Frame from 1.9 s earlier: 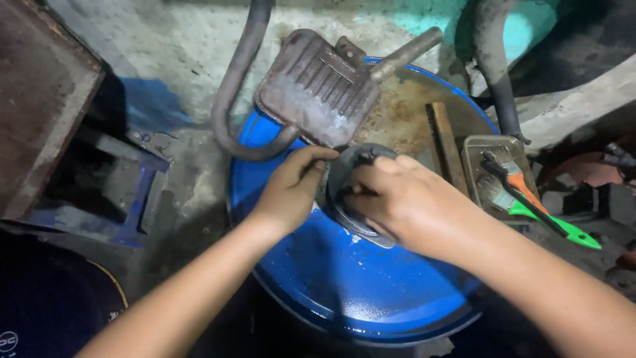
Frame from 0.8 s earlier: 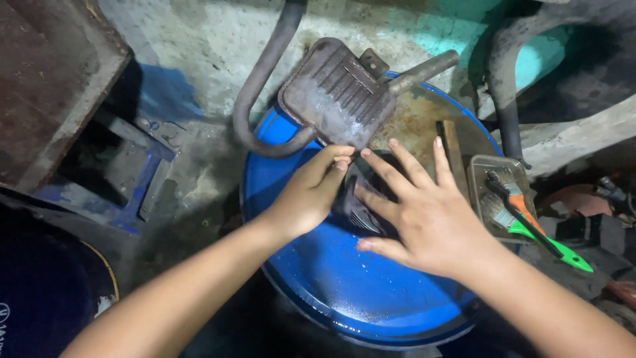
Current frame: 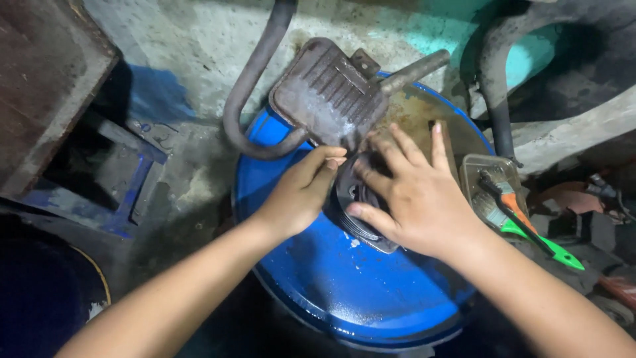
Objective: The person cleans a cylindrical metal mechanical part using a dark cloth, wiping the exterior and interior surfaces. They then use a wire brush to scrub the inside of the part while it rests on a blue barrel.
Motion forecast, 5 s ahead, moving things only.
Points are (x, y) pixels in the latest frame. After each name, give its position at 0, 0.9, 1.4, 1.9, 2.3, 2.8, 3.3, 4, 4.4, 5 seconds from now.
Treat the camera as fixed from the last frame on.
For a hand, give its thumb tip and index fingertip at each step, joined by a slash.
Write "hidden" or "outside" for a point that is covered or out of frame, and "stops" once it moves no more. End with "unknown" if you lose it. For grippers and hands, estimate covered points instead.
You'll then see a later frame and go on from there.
dark purple-grey cloth: (366, 171) (411, 192) (421, 187) (417, 200) (417, 200) (420, 200) (428, 205) (419, 221) (413, 226) (403, 246)
left hand: (335, 160)/(346, 154) (394, 189)/(410, 157) (420, 175)/(431, 151) (419, 164)/(430, 154) (420, 164)/(428, 155) (423, 178)/(424, 164) (419, 207)/(417, 198) (425, 202)/(423, 187) stops
right hand: (349, 210)/(356, 165) (437, 220)/(425, 212) (429, 220)/(425, 202) (423, 228)/(428, 227) (422, 239)/(419, 221) (436, 236)/(435, 233) (432, 213)/(428, 198) (421, 239)/(432, 244) (421, 243)/(416, 238) (414, 261)/(414, 264)

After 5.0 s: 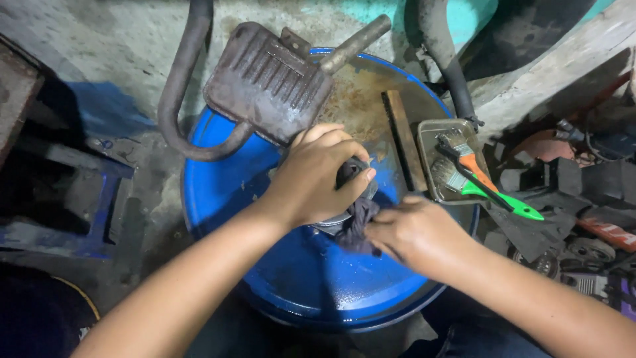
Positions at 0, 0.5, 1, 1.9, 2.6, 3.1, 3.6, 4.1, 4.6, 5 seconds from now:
dark purple-grey cloth: (358, 226) (374, 197) (380, 196) (375, 197) (373, 205) (377, 191) (345, 227) (344, 228) (339, 233) (336, 230)
right hand: (369, 239)/(372, 241) (392, 217)/(382, 210) (390, 222)/(387, 219) (385, 217)/(387, 217) (375, 229)/(384, 231) (385, 209)/(393, 211) (348, 245)/(349, 244) (348, 262)/(349, 243) (337, 279)/(339, 260) (340, 250)/(328, 248)

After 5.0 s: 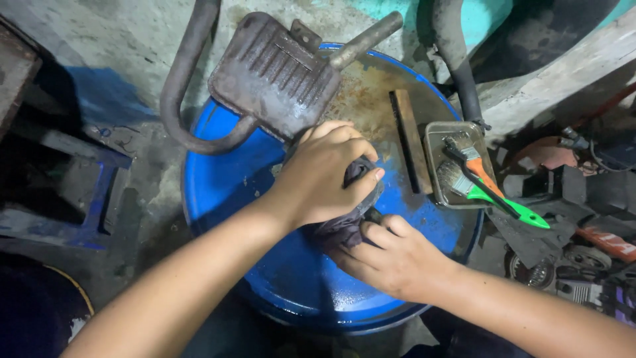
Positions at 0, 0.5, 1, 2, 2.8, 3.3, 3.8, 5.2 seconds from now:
dark purple-grey cloth: (341, 231) (344, 233) (378, 203) (371, 195) (348, 208) (328, 207) (366, 202) (348, 195)
left hand: (379, 173)/(372, 164) (380, 174)/(373, 163) (377, 172)/(373, 161) (374, 151)/(376, 146) (364, 139)/(365, 145) (356, 128)/(363, 144) (366, 141)/(365, 147) (347, 130)/(363, 141)
right hand: (344, 252)/(332, 249) (342, 253)/(354, 256) (371, 226)/(389, 218) (371, 204)/(389, 207) (350, 238)/(345, 231) (316, 238)/(310, 228) (386, 227)/(388, 222) (362, 218)/(363, 208)

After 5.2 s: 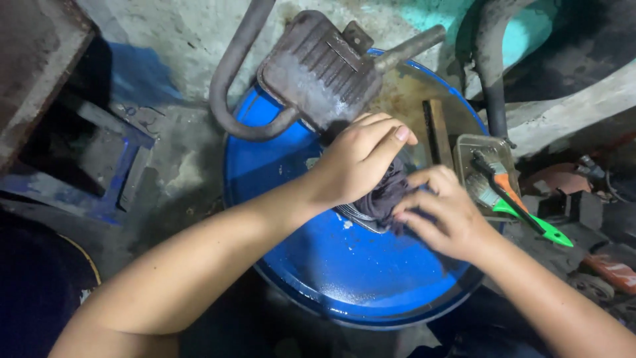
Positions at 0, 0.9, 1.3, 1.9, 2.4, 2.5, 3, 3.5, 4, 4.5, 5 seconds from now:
dark purple-grey cloth: (386, 194) (396, 182) (398, 183) (405, 182) (407, 177) (407, 180) (406, 178) (406, 180) stops
left hand: (404, 130)/(413, 142) (397, 127)/(413, 144) (402, 130)/(413, 143) (409, 168)/(422, 153) (418, 193)/(441, 153) (415, 195)/(436, 163) (414, 191)/(422, 166) (416, 192)/(423, 169) (415, 190)/(420, 171) stops
right hand: (398, 217)/(398, 209) (418, 189)/(416, 186) (426, 188)/(425, 181) (422, 188)/(422, 188) (429, 187)/(433, 188) (433, 189)/(438, 185) (433, 182)/(432, 179) (434, 190)/(436, 184) (431, 186)/(436, 183) (430, 178)/(438, 182) (438, 178)/(443, 177)

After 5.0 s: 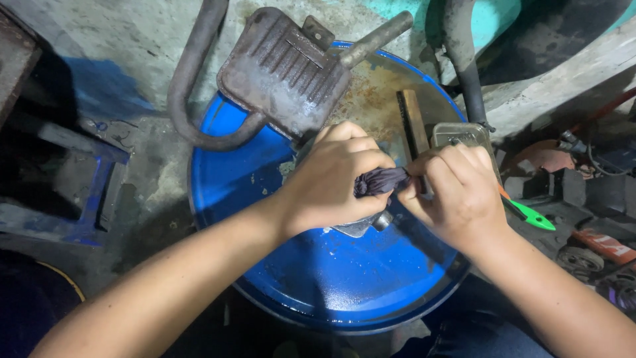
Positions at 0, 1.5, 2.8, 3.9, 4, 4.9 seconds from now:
left hand: (388, 192)/(390, 171) (382, 191)/(387, 175) (388, 183)/(387, 168) (388, 183)/(381, 174) (389, 184)/(381, 176) (389, 185)/(380, 180)
right hand: (410, 175)/(416, 173) (408, 182)/(414, 168) (408, 189)/(402, 157) (411, 173)/(412, 176) (411, 172)/(413, 176) (417, 174)/(415, 176)

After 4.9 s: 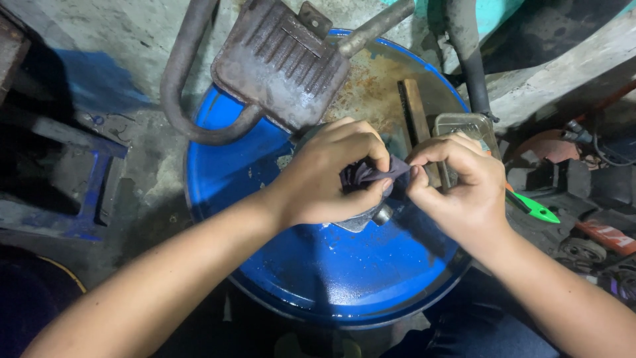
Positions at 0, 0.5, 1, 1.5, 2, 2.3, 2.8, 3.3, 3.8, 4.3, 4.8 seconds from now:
dark purple-grey cloth: (377, 174) (376, 179) (377, 179) (379, 176) (370, 174) (372, 173) (369, 176) (359, 168) (361, 176) (353, 199) (343, 209)
left hand: (388, 180)/(379, 175) (377, 182)/(370, 177) (376, 182)/(369, 178) (379, 173)/(371, 174) (338, 156)/(358, 142) (356, 152)/(372, 141) (355, 136)/(362, 130) (354, 132)/(365, 130) (353, 131)/(368, 132) (356, 131)/(370, 133) (362, 132)/(372, 134)
right hand: (417, 168)/(416, 170) (439, 153)/(435, 157) (437, 135)/(436, 144) (438, 130)/(440, 155) (447, 121)/(444, 152) (411, 161)/(412, 127) (386, 151)/(399, 150) (382, 165)/(378, 160) (376, 192)/(383, 189) (362, 215)/(367, 213) (360, 222)/(363, 213)

